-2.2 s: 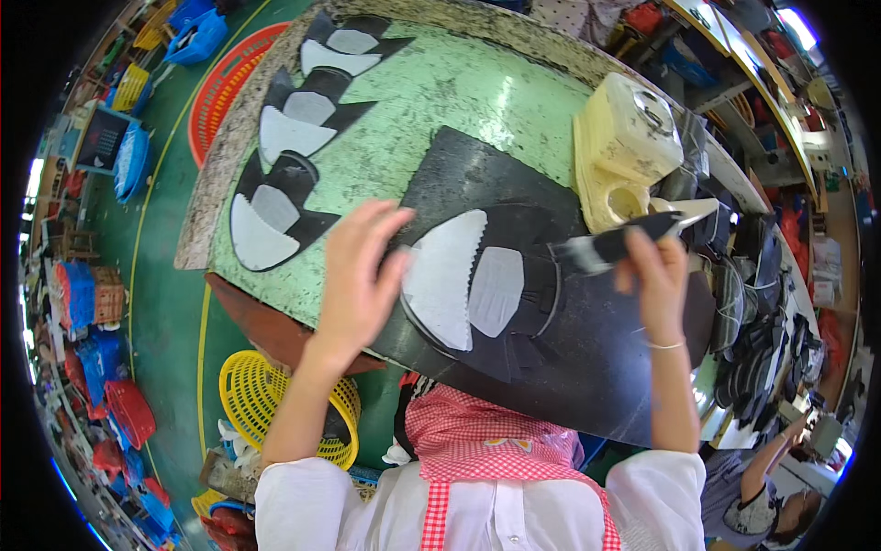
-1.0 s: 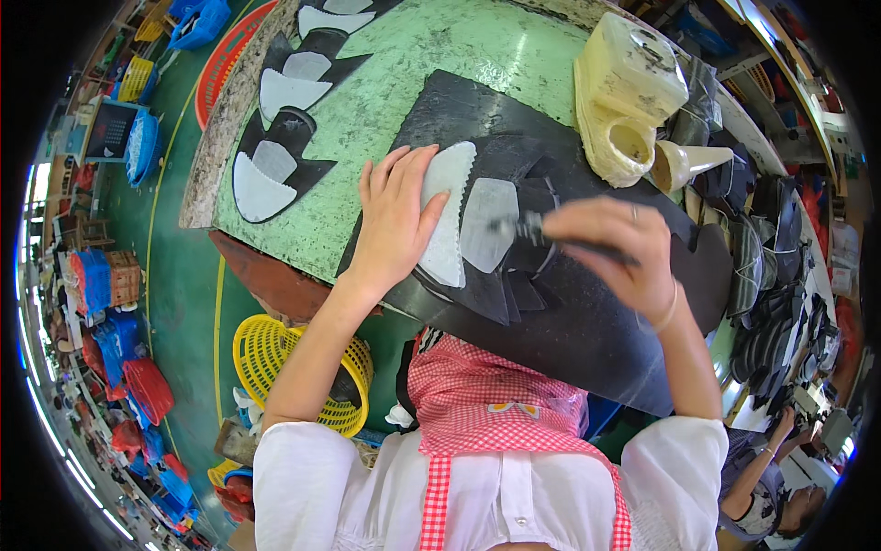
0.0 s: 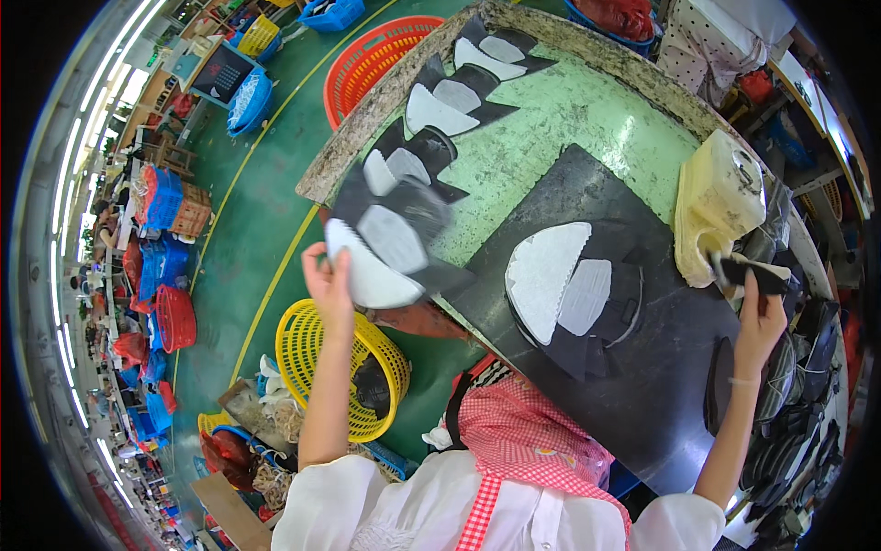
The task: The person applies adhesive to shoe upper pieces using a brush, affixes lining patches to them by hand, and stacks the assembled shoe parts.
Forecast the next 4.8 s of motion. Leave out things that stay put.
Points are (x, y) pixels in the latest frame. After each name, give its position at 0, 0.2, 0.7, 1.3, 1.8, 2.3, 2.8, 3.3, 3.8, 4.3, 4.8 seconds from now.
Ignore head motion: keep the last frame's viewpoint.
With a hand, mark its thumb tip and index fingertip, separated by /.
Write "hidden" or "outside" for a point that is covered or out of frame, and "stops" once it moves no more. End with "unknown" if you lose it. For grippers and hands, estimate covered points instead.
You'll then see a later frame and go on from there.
black-handled glue brush: (746, 275) (755, 259) (655, 237) (636, 355) (596, 392) (741, 279) (629, 252) (655, 275) (594, 351) (735, 265) (748, 290)
black shoe upper with white patches: (390, 248) (361, 236) (368, 232) stops
black shoe upper with white patches: (575, 292) (575, 292) (575, 292) (575, 292) (575, 292) (565, 85) (572, 90) stops
left hand: (343, 249)/(328, 244) (331, 231)/(301, 214) (548, 267)/(552, 217) (546, 261)/(549, 213) (546, 252)/(548, 207) (531, 69)/(503, 58) (549, 260)/(555, 219) (545, 262)/(549, 222) (555, 249)/(563, 212) (556, 255)/(568, 217) (558, 254)/(568, 220)
right hand: (751, 278)/(749, 270) (759, 254)/(751, 266) (652, 241)/(658, 234) (645, 367)/(634, 349) (614, 399)/(594, 386) (740, 281)/(743, 270) (638, 243)/(646, 243) (659, 287)/(657, 269) (618, 368)/(603, 351) (736, 272)/(743, 258) (756, 291)/(748, 295)

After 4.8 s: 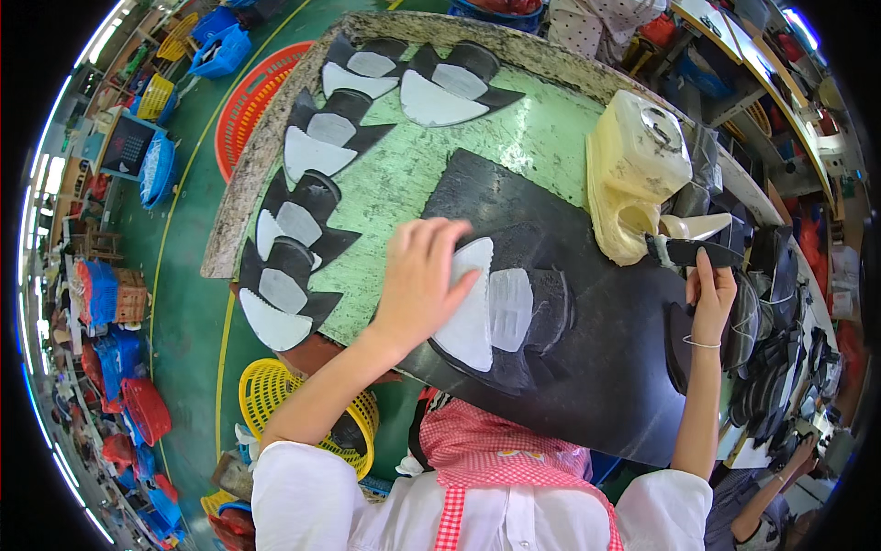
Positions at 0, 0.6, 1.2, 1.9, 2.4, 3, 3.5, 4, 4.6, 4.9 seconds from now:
black-handled glue brush: (692, 253) (699, 261) (512, 327) (517, 356) (659, 226) (531, 270) (570, 361) (587, 366) (652, 225) (682, 240)
black shoe upper with white patches: (497, 307) (444, 213) (392, 155) stops
black shoe upper with white patches: hidden (490, 308) (490, 308) (490, 308) (343, 288) stops
black shoe upper with white patches: hidden hidden hidden hidden (490, 307) (490, 307) (490, 307) (490, 307) (490, 305) (528, 113)
left hand: (473, 273)/(475, 237) (393, 174)/(376, 157) (460, 270)/(465, 235) (462, 260)/(459, 229) (305, 280)/(287, 263) (458, 279)/(454, 240) (456, 276)/(455, 239) (452, 269)/(449, 240) (463, 288)/(460, 258) (500, 98)/(471, 57)
right hand: (701, 253)/(693, 259) (710, 261)/(705, 266) (529, 339)/(515, 324) (553, 365)/(523, 361) (669, 233)/(670, 224) (541, 281)/(539, 264) (572, 350)/(565, 339) (590, 373)/(578, 366) (657, 230)/(659, 222) (694, 240)/(689, 247)

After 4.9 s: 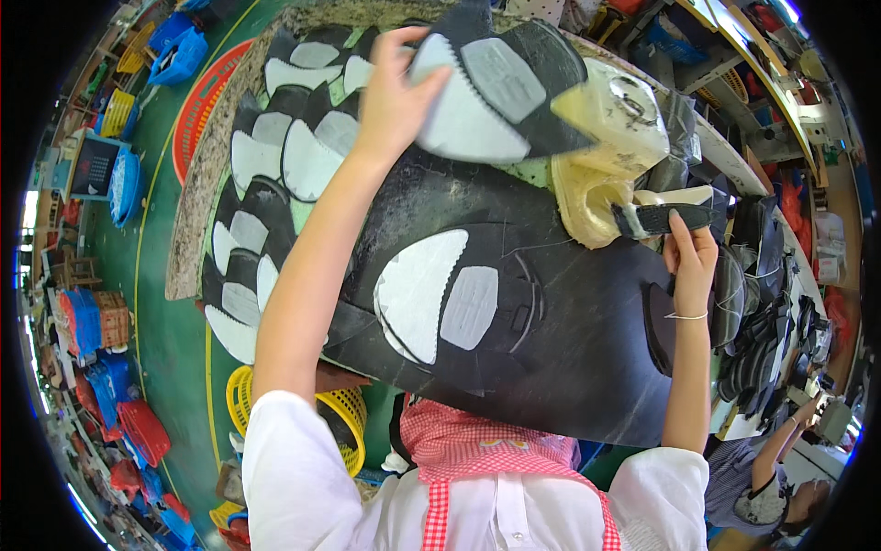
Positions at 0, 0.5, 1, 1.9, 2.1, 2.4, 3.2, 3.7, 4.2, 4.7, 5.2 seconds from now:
black-handled glue brush: (663, 218) (519, 250) (552, 300) (655, 220) (678, 216) (519, 200) (529, 287) (612, 312) (671, 232) (681, 227) (503, 290)
black shoe upper with white patches: (489, 91) (505, 101) stops
black shoe upper with white patches: (454, 303) (454, 303) (454, 303) (426, 147) (450, 144) stops
black shoe upper with white patches: hidden hidden hidden (462, 300) (462, 300) (462, 300) (462, 300) (463, 295) outside (337, 23) (337, 23)
left hand: (457, 77)/(425, 36) (433, 253)/(434, 225) (429, 247)/(429, 223) (374, 133)/(361, 120) (398, 160)/(385, 135) (427, 292)/(420, 243) (419, 287)/(419, 234) (415, 273)/(401, 234) (282, 7)/(262, 10) (329, 63)/(317, 44) (425, 294)/(423, 243)
right hand: (676, 218)/(671, 225) (518, 262)/(522, 254) (559, 309)/(550, 295) (647, 224)/(650, 213) (667, 214)/(664, 228) (515, 231)/(521, 219) (538, 314)/(529, 300) (616, 314)/(610, 309) (667, 240)/(666, 227) (676, 229)/(673, 231) (504, 291)/(507, 278)

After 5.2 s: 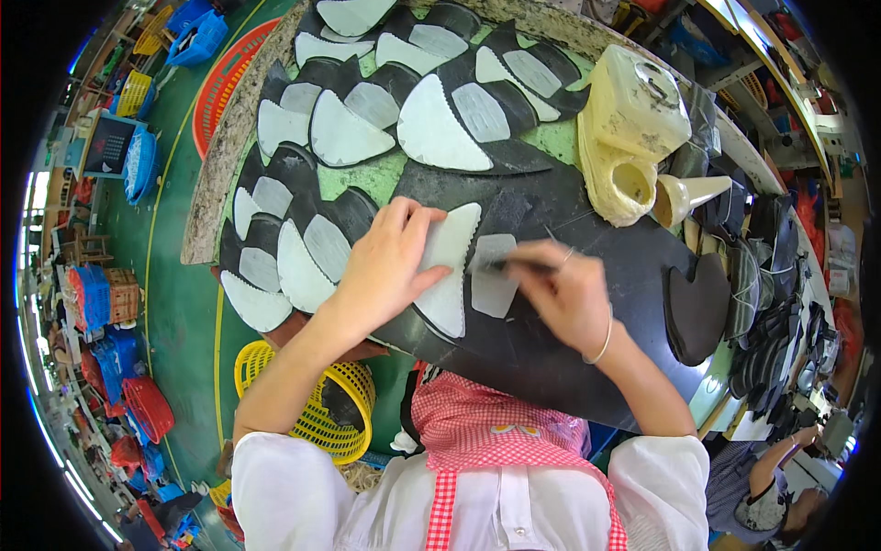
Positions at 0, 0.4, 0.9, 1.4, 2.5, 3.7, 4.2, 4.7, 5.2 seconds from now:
black-handled glue brush: (520, 266) (564, 285) (539, 369) (673, 197) (570, 309) (663, 168) stops
black shoe upper with white patches: (479, 273) (479, 273) (479, 273) (278, 49) (286, 54) stops
black shoe upper with white patches: hidden hidden hidden (488, 287) (488, 287) (243, 128) (249, 121) stops
stack of black and white shoe uppers: hidden hidden hidden hidden hidden (765, 340) (765, 340) (757, 325) (788, 341)
left hand: (440, 268)/(440, 215) (434, 264)/(434, 214) (435, 257)/(433, 206) (255, 67)/(234, 64) (439, 277)/(440, 227) (223, 133)/(188, 117) (583, 272)/(600, 275) (680, 339)/(696, 327) (701, 354)/(722, 285)
right hand: (523, 265)/(526, 252) (571, 284)/(569, 272) (566, 361)/(534, 356) (676, 203)/(675, 190) (580, 306)/(568, 293) (674, 234)/(688, 229) (784, 377)/(755, 383) (780, 348)/(768, 342) (786, 363)/(809, 353)

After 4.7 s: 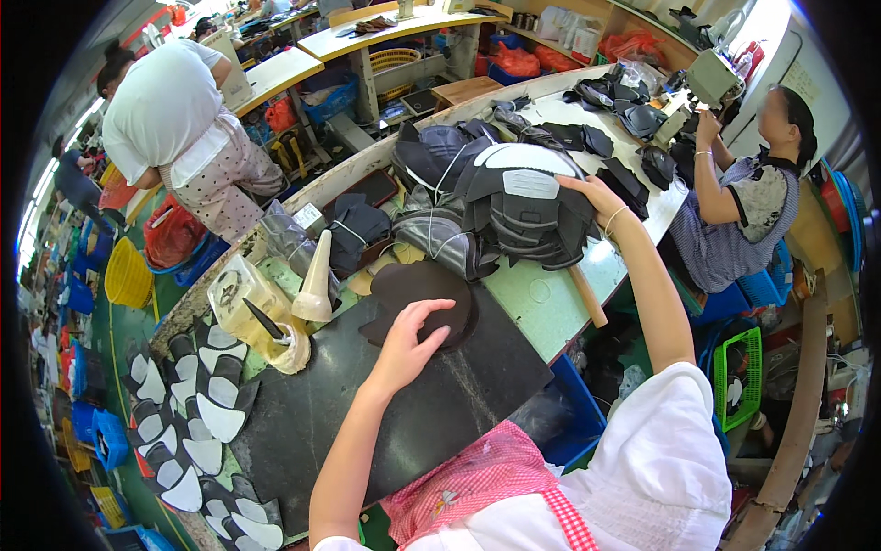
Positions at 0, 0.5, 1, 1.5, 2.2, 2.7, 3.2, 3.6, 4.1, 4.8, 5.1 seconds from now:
black-handled glue brush: (266, 321) (266, 321) (266, 321) (266, 321) (266, 321) (266, 321) (266, 321) (266, 321) (266, 321) (320, 305) (281, 385)
stack of black and white shoe uppers: (526, 200) (507, 192) (405, 456) (341, 475) (289, 439) (308, 471) (294, 483) (302, 490) (329, 481) (292, 494) (292, 494)
left hand: (446, 334)/(450, 308) (432, 341)/(401, 280) (381, 463)/(352, 408) (300, 494)/(273, 465) (286, 488)/(247, 461) (337, 494)/(243, 465) (331, 496)/(234, 471) (354, 510)/(246, 461) (328, 501)/(281, 436) (295, 481)/(259, 454) (292, 478)/(258, 457)
right hand: (559, 175)/(560, 182) (531, 200)/(548, 150) (450, 397)/(425, 380) (414, 367)/(401, 361) (328, 447)/(279, 353) (358, 482)/(269, 438) (339, 489)/(258, 447) (333, 488)/(270, 469) (322, 434)/(300, 401) (313, 299)/(324, 297) (279, 392)/(284, 384)

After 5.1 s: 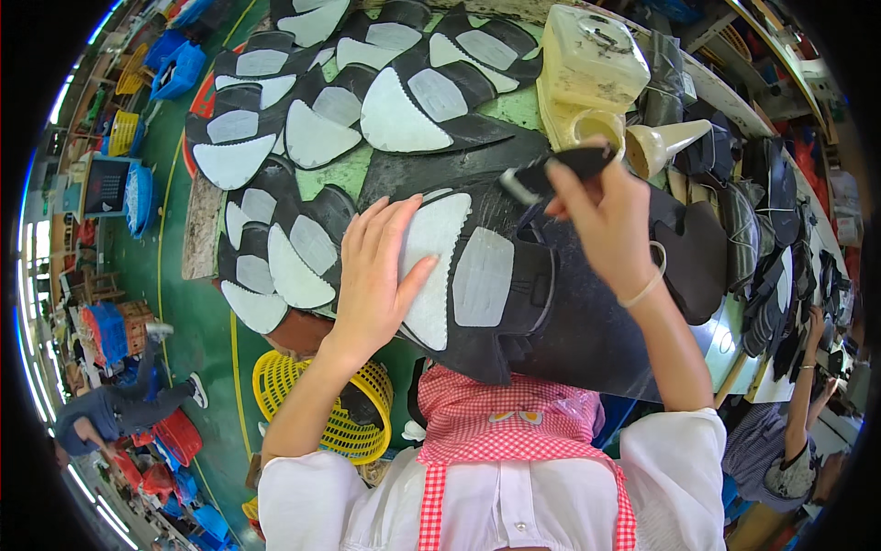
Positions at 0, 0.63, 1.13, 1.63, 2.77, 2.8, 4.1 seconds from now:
black-handled glue brush: (557, 172) (540, 345) (585, 315) (657, 133) (542, 260) (523, 267) (490, 277)
black shoe upper with white patches: (467, 275) (467, 275) (415, 263) (210, 216) stops
black shoe upper with white patches: hidden hidden hidden (464, 279) (443, 268) (444, 265) (234, 288)
left hand: (425, 259)/(409, 201) (420, 240)/(400, 189) (359, 240)/(327, 213) (344, 232)/(327, 188) (420, 238)/(400, 196) (423, 237)/(403, 196) (426, 252)/(411, 201)
right hand: (552, 178)/(561, 176) (552, 335)/(554, 322) (600, 308)/(604, 293) (658, 131)/(660, 133) (559, 272)/(546, 251) (552, 295)/(534, 277) (502, 288)/(496, 279)

